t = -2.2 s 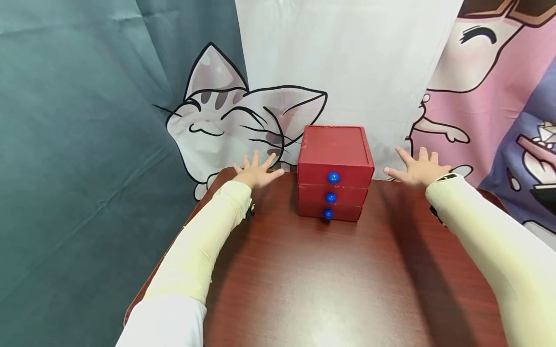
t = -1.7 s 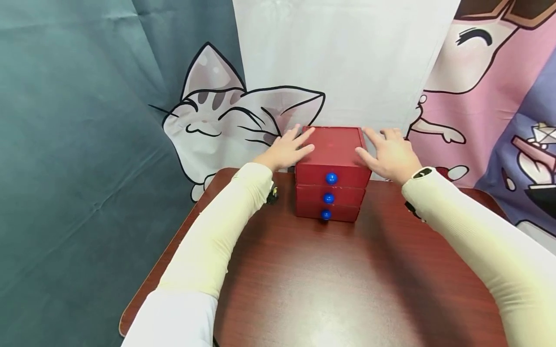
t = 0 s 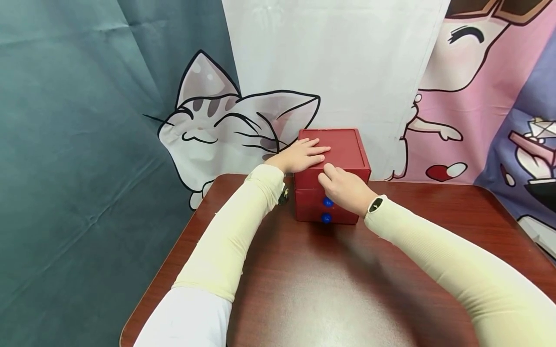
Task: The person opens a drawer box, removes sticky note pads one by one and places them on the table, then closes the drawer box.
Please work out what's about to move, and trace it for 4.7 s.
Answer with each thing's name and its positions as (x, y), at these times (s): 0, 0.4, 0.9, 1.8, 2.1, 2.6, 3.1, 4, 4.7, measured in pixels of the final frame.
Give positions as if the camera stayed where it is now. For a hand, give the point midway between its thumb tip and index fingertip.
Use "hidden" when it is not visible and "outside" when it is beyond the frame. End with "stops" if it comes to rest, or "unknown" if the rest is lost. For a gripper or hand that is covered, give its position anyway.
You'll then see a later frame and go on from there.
red drawer with blue knob: (332, 179) (332, 179) (333, 182) (333, 187) (334, 189) (334, 191) (335, 194) (335, 197) (336, 199)
right hand: (324, 184) (325, 185) (326, 190) (329, 196) (329, 198) (329, 202) (330, 205) (332, 212) (332, 218)

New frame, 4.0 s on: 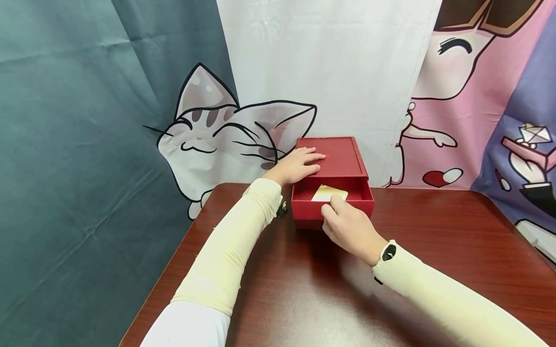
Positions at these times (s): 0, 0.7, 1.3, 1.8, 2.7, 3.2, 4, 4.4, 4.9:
yellow sticky note pad: (329, 195) (329, 195) (329, 195) (329, 195) (322, 199) (322, 200) (324, 199) (327, 189) (341, 162)
right hand: (330, 218) (330, 224) (329, 225) (331, 192) (328, 209) (329, 211) (328, 203) (335, 186) (357, 159)

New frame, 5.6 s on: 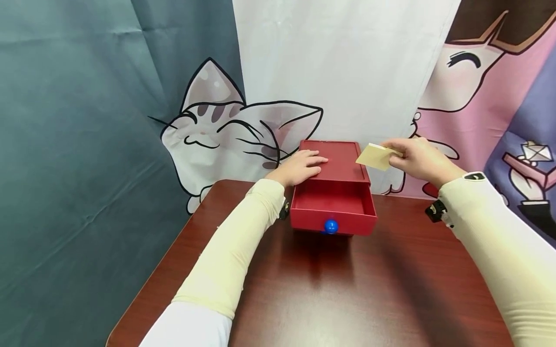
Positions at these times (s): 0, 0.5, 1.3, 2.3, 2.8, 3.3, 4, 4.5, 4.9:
yellow sticky note pad: (375, 156) (381, 158) (382, 181) (379, 199) (378, 206) (380, 212) (381, 220) stops
right hand: (387, 153) (394, 156) (389, 180) (383, 200) (380, 208) (381, 214) (379, 228) (380, 232) (383, 235)

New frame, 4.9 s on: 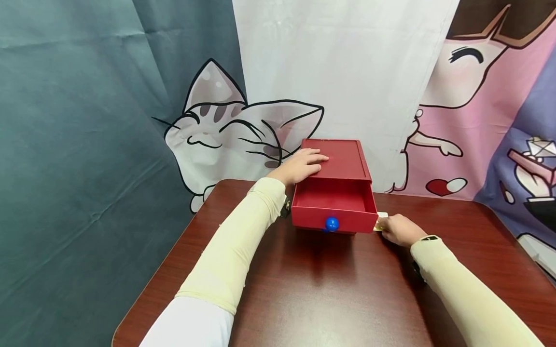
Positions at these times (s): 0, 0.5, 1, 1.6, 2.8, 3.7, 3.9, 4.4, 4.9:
red drawer with blue knob: (334, 207) (334, 207) (334, 207) (334, 207) (334, 208) (333, 205) (333, 204) (333, 200) (333, 196)
right hand: (385, 233) (382, 231) (383, 226) (390, 199) (327, 236) (327, 230) (326, 229) (326, 222) (327, 212)

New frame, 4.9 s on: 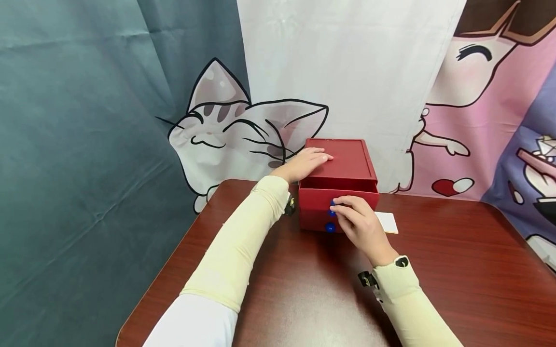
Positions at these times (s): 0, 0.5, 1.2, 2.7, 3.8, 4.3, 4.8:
left hand: (330, 157) (329, 156) (330, 155) (341, 168) stops
right hand: (333, 212) (334, 205) (334, 200) (337, 205) (329, 216) (328, 221) (330, 226)

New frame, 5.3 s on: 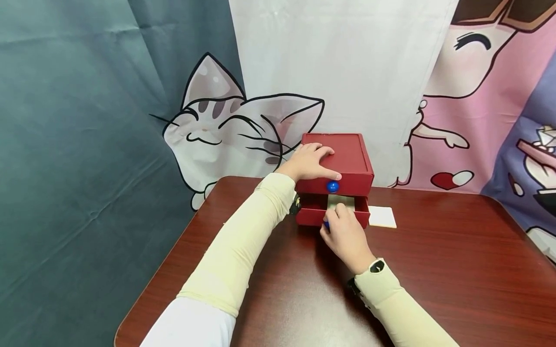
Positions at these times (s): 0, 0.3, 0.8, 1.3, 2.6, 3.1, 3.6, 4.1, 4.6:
pale green sticky note pad: (341, 203) (341, 203) (341, 203) (341, 203) (341, 203) (341, 203) (343, 217) stops
right hand: (326, 224) (325, 227) (326, 229) (326, 232) (332, 229) (343, 219) (343, 225) (341, 225) (340, 219)

